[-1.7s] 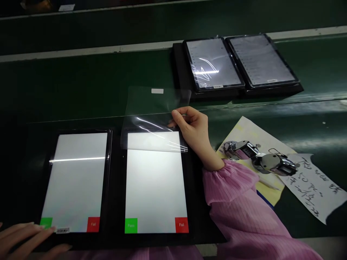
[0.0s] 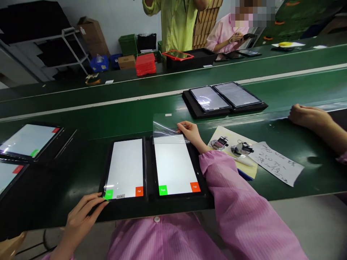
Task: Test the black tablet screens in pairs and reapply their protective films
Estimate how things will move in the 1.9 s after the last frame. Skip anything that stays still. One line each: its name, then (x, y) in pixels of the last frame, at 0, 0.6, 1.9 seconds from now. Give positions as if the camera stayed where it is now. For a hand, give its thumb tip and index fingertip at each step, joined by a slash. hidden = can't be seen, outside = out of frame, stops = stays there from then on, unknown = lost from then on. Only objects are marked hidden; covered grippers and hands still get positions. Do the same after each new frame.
clear protective film: (126, 168) (126, 167) (130, 145)
clear protective film: (169, 129) (170, 128) (167, 158)
left hand: (103, 201)/(104, 200) (103, 185)/(106, 185) (108, 134)/(108, 137)

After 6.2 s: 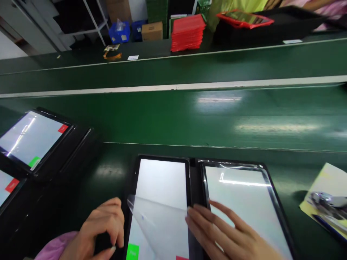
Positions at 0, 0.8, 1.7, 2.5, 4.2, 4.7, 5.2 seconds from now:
left hand: (116, 250)/(112, 251) outside/(127, 244) (119, 198)/(124, 178) (143, 152)/(145, 153) (124, 211)/(120, 188) (123, 237)/(119, 208) (124, 236)/(117, 204)
right hand: (208, 237)/(185, 218) outside (271, 166)/(246, 158) (265, 156)/(236, 160) (301, 242)/(280, 228) outside outside

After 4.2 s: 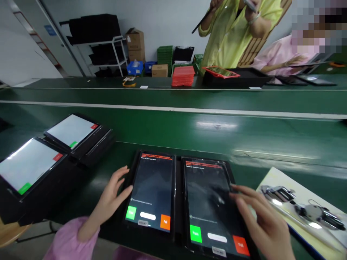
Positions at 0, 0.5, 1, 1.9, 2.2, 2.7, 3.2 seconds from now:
left hand: (130, 183)/(128, 169) (125, 205)/(124, 187) (126, 205)/(123, 183) (145, 161)/(149, 158) (144, 162)/(148, 158) (144, 153)/(145, 150) (145, 154)/(143, 146)
right hand: (237, 198)/(230, 195) (203, 250)/(198, 235) (221, 232)/(212, 223) (196, 168)/(191, 166) (197, 167)/(191, 166) (217, 157)/(213, 160) (232, 166)/(229, 156)

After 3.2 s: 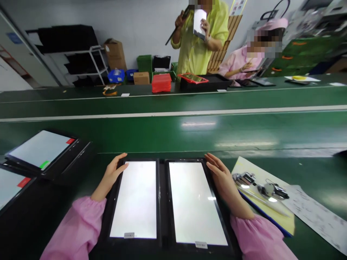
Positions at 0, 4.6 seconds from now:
black tablet: (136, 199) (173, 125)
black tablet: (195, 202) (206, 125)
clear protective film: (136, 199) (173, 125)
clear protective film: (195, 202) (206, 125)
black foam tray: (164, 202) (191, 130)
black foam tray: (24, 170) (159, 196)
black tablet: (10, 188) (129, 192)
black tablet: (41, 149) (193, 195)
clear protective film: (10, 188) (129, 192)
clear protective film: (41, 149) (193, 193)
left hand: (127, 162)/(126, 155) (111, 152)/(118, 149)
right hand: (206, 162)/(204, 153) (225, 170)/(220, 160)

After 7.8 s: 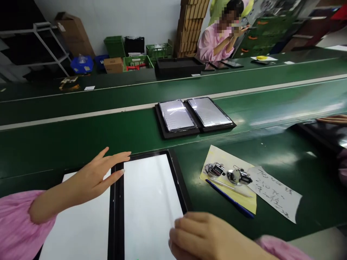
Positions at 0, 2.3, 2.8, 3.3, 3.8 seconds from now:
clear protective film: (81, 224) (57, 176) (38, 170) (9, 170) (11, 165)
clear protective film: hidden (154, 168) (161, 193) stops
left hand: (120, 171)/(130, 159) outside outside outside outside

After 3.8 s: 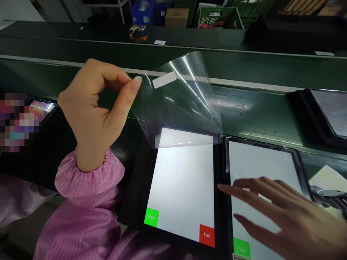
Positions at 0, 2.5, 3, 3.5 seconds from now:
clear protective film: (178, 100) hidden (175, 179) (175, 179)

